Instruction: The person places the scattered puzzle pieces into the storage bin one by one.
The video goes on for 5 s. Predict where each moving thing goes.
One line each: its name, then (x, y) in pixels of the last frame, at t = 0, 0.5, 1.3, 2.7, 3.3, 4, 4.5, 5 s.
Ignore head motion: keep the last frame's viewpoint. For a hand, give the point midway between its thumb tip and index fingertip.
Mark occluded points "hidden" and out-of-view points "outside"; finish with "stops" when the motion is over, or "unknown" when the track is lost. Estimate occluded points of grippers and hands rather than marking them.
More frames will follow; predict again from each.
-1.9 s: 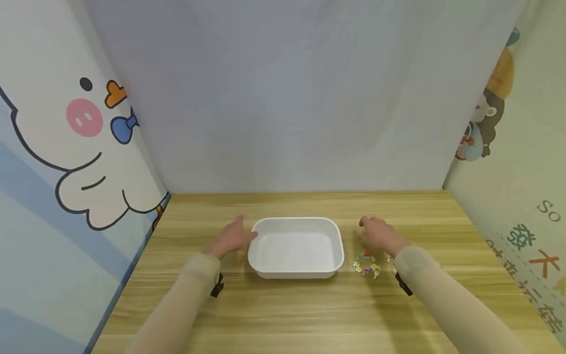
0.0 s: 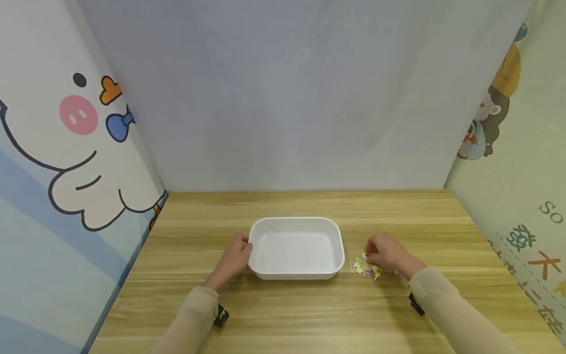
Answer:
red and green puzzle piece: (366, 256) (363, 253) (353, 234) (304, 229) (281, 232) (270, 236) stops
right hand: (359, 252) (356, 249) (344, 234) (297, 228) (277, 231) (266, 236) stops

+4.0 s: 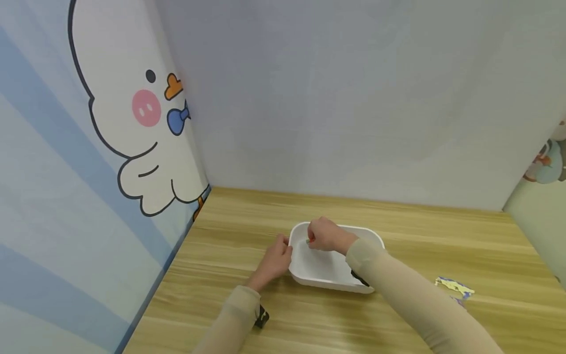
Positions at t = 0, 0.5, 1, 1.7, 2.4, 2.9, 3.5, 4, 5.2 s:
right hand: (306, 240) (304, 241) (304, 241) (302, 243) (313, 236) (354, 221) (402, 248) (409, 261) (413, 274)

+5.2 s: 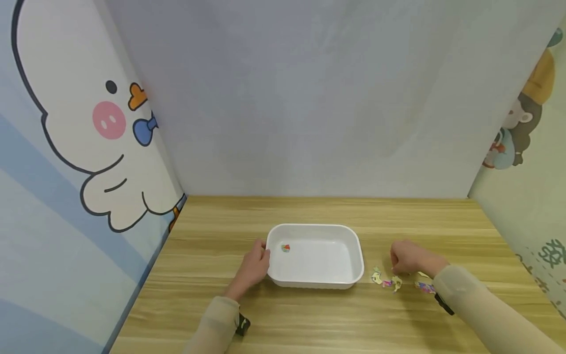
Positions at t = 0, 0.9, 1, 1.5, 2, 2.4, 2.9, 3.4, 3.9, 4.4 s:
tiny yellowish puzzle piece: (394, 271) (390, 261) (389, 256) (379, 237) (365, 229) (351, 227) (335, 225) (323, 229) (315, 235) (308, 239)
right hand: (386, 265) (381, 253) (381, 249) (369, 233) (356, 224) (343, 222) (326, 222) (315, 225) (307, 230) (301, 235)

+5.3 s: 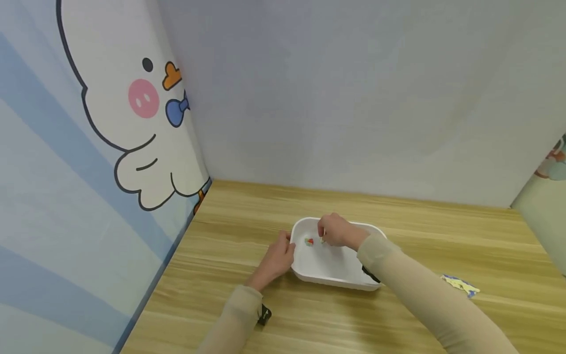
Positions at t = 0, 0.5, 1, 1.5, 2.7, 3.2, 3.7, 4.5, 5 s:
right hand: (317, 235) (315, 236) (313, 236) (312, 236) (317, 233) (330, 229) (342, 226) (364, 223) (385, 230)

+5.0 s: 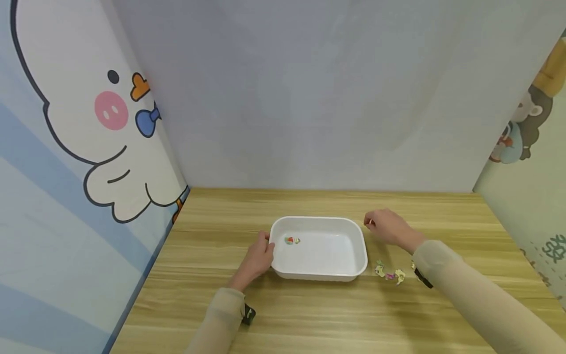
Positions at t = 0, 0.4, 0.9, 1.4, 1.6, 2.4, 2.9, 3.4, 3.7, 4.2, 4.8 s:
pale green puzzle piece: (379, 263) (379, 263) (379, 263) (379, 263) (379, 263) (379, 263) (380, 265) (383, 261) (382, 257) (384, 250) (378, 242)
right hand: (358, 222) (367, 236) (370, 250) (372, 255) (371, 256) (371, 257) (371, 257) (373, 253) (372, 249) (373, 243) (370, 235)

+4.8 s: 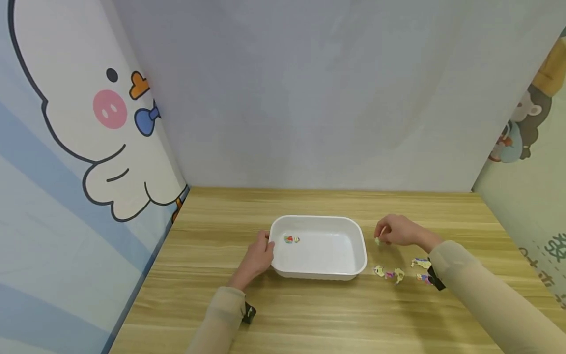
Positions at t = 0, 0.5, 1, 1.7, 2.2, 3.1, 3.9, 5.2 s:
pale green puzzle piece: (378, 241) (370, 234) (361, 231) (343, 232) (335, 234) (321, 235) (314, 234) (306, 238)
right hand: (369, 235) (363, 227) (352, 224) (336, 226) (330, 227) (316, 228) (308, 229) (301, 231)

